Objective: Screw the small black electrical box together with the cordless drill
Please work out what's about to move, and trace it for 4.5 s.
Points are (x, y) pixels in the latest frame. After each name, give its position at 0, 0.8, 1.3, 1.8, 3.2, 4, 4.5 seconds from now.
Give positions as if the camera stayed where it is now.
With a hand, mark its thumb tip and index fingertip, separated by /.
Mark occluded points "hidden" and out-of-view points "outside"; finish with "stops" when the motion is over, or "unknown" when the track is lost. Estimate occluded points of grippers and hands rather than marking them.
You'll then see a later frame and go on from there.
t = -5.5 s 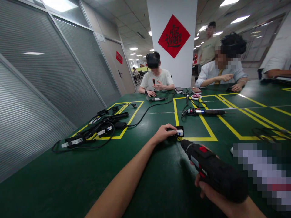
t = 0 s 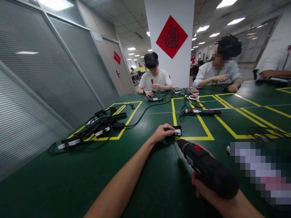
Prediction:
right hand: (179, 179)/(182, 149) (179, 179)/(182, 150) (178, 182)/(175, 166) (178, 187)/(174, 185) (178, 183)/(179, 187) stops

